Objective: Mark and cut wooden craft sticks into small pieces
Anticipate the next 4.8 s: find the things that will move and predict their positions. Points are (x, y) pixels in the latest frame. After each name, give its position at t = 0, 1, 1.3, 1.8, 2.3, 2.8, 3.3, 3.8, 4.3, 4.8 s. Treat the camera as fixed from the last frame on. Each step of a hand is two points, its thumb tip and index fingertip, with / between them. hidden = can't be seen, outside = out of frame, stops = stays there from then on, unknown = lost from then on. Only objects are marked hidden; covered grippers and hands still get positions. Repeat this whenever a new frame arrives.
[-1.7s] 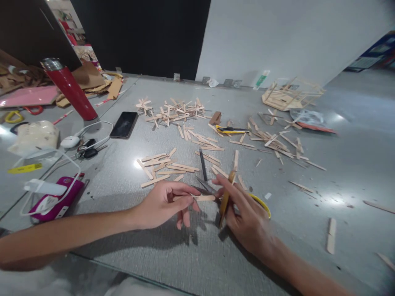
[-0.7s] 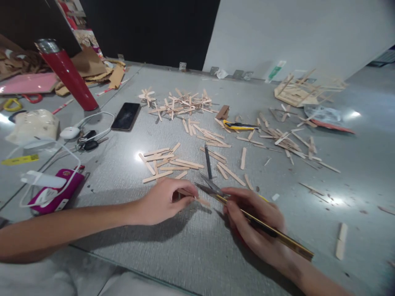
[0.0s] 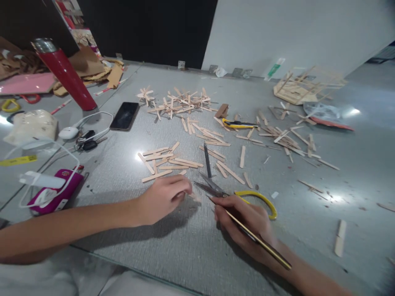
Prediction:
notched wooden craft stick: (192, 195) (181, 186) (193, 200) (203, 204) (200, 180) (202, 184) (201, 185) (200, 185) (199, 184) (196, 176)
slim yellow and black utility knife: (251, 234) (224, 198) (229, 205) (223, 211) (218, 204) (212, 202) (209, 203) (207, 201) (206, 200) (214, 198)
left hand: (184, 191)/(191, 199) (193, 193)/(185, 193) (200, 209)/(191, 207) (211, 201)/(198, 199) (194, 188)/(190, 204) (192, 192)/(184, 205) (188, 193)/(186, 202) (187, 192)/(185, 203) (189, 192)/(184, 204) (193, 184)/(186, 198)
right hand: (216, 206)/(211, 207) (221, 198)/(215, 189) (210, 203)/(211, 216) (205, 207)/(207, 220) (210, 200)/(203, 199) (206, 201)/(193, 202) (203, 200)/(190, 204) (199, 198)/(187, 202) (201, 199)/(188, 199) (209, 200)/(197, 194)

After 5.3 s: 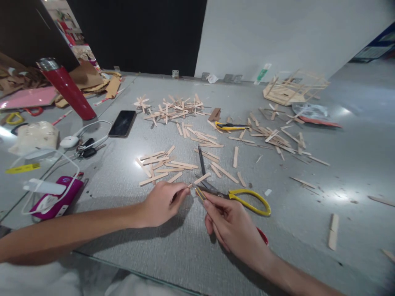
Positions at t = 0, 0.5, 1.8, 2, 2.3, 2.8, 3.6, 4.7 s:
left hand: (188, 190)/(179, 202) (187, 193)/(181, 204) (187, 192)/(183, 205) (185, 194)/(184, 204) (187, 195)/(185, 206) (188, 193)/(181, 206) (190, 193)/(180, 207) (188, 197)/(185, 208)
right hand: (198, 200)/(188, 196) (195, 199)/(185, 200) (201, 196)/(187, 203) (198, 200)/(186, 203) (197, 201)/(186, 207) (199, 202)/(188, 204) (202, 200)/(190, 203) (197, 199)/(187, 204)

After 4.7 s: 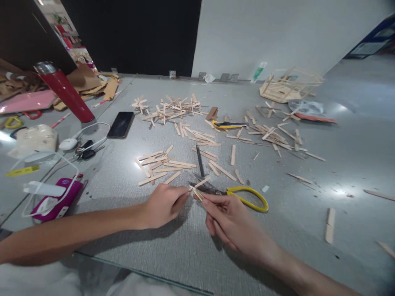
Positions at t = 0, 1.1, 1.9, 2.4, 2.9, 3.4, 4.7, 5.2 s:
notched wooden craft stick: (196, 186) (198, 189) (195, 183) (196, 188) (194, 188) stops
slim yellow and black utility knife: (202, 199) (206, 200) (222, 204) (220, 214) (207, 207) (198, 204) stops
left hand: (187, 195)/(183, 207) (193, 192)/(183, 205) (187, 191)/(184, 205) (185, 196)/(183, 212) (185, 197)/(177, 213) (183, 196)/(179, 207) (183, 195)/(177, 209) (183, 196)/(175, 209)
right hand: (195, 197)/(186, 203) (199, 199)/(190, 201) (217, 204)/(205, 188) (218, 213)/(201, 194) (211, 215)/(198, 192) (221, 220)/(197, 199) (203, 207)/(200, 201) (204, 208)/(199, 203)

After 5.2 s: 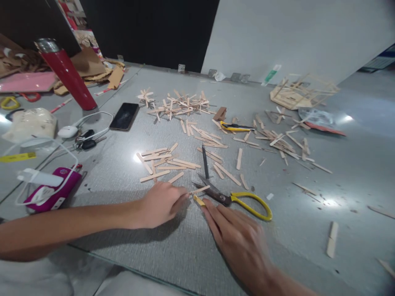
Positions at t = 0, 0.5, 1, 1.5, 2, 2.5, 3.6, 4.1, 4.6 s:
notched wooden craft stick: (196, 192) (196, 191) (199, 194) (200, 200) (200, 204) (201, 206) (194, 179) (197, 181) (199, 185)
slim yellow and black utility knife: (203, 206) (209, 210) (233, 202) (224, 196) (221, 199) (223, 199) (213, 201) (207, 202) (206, 202)
left hand: (185, 195)/(176, 208) (186, 194)/(178, 208) (188, 196)/(182, 210) (191, 198)/(186, 215) (194, 201)/(196, 206) (197, 210)/(197, 212) (192, 188)/(183, 202) (193, 189)/(180, 205) (190, 194)/(181, 208)
right hand: (208, 212)/(201, 204) (209, 206)/(199, 200) (215, 199)/(213, 194) (211, 195)/(222, 214) (208, 202)/(220, 216) (209, 201)/(222, 218) (207, 206)/(196, 195) (202, 203)/(193, 191) (201, 202)/(192, 192)

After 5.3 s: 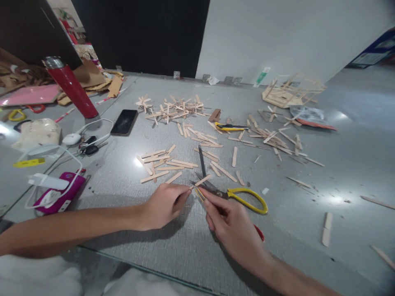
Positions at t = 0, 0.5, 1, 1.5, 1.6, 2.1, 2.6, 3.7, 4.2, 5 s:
notched wooden craft stick: (197, 184) (196, 183) (196, 182) (198, 191) (199, 191) (198, 190) (196, 193) (196, 192) (196, 194) (196, 198)
slim yellow and black utility knife: (204, 199) (205, 199) (208, 203) (227, 191) (227, 191) (226, 190) (222, 198) (220, 198) (225, 201) (223, 204)
left hand: (188, 193)/(183, 205) (188, 191)/(183, 205) (189, 191)/(182, 204) (196, 199)/(189, 209) (195, 198)/(190, 208) (196, 196)/(192, 204) (198, 197)/(189, 203) (186, 193)/(189, 196) (187, 187)/(191, 189) (188, 199)/(189, 202)
right hand: (201, 200)/(192, 190) (203, 201)/(193, 191) (207, 203)/(197, 189) (214, 191)/(208, 182) (215, 190)/(209, 185) (215, 189)/(211, 190) (211, 196)/(207, 197) stops

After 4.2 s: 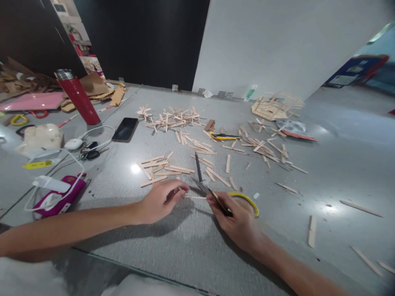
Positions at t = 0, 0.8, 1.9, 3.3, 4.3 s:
notched wooden craft stick: (193, 197) (193, 202) (193, 196) (192, 198) (183, 176)
slim yellow and black utility knife: (220, 204) (218, 207) (218, 201) (212, 200) (214, 201)
left hand: (185, 191)/(188, 193) (185, 203)/(186, 206) (183, 198)/(184, 203) (183, 199)/(182, 206) (180, 182)/(177, 194)
right hand: (211, 200)/(206, 202) (209, 201)/(205, 203) (213, 199)/(205, 197) (210, 200)/(199, 195) (215, 201)/(210, 196)

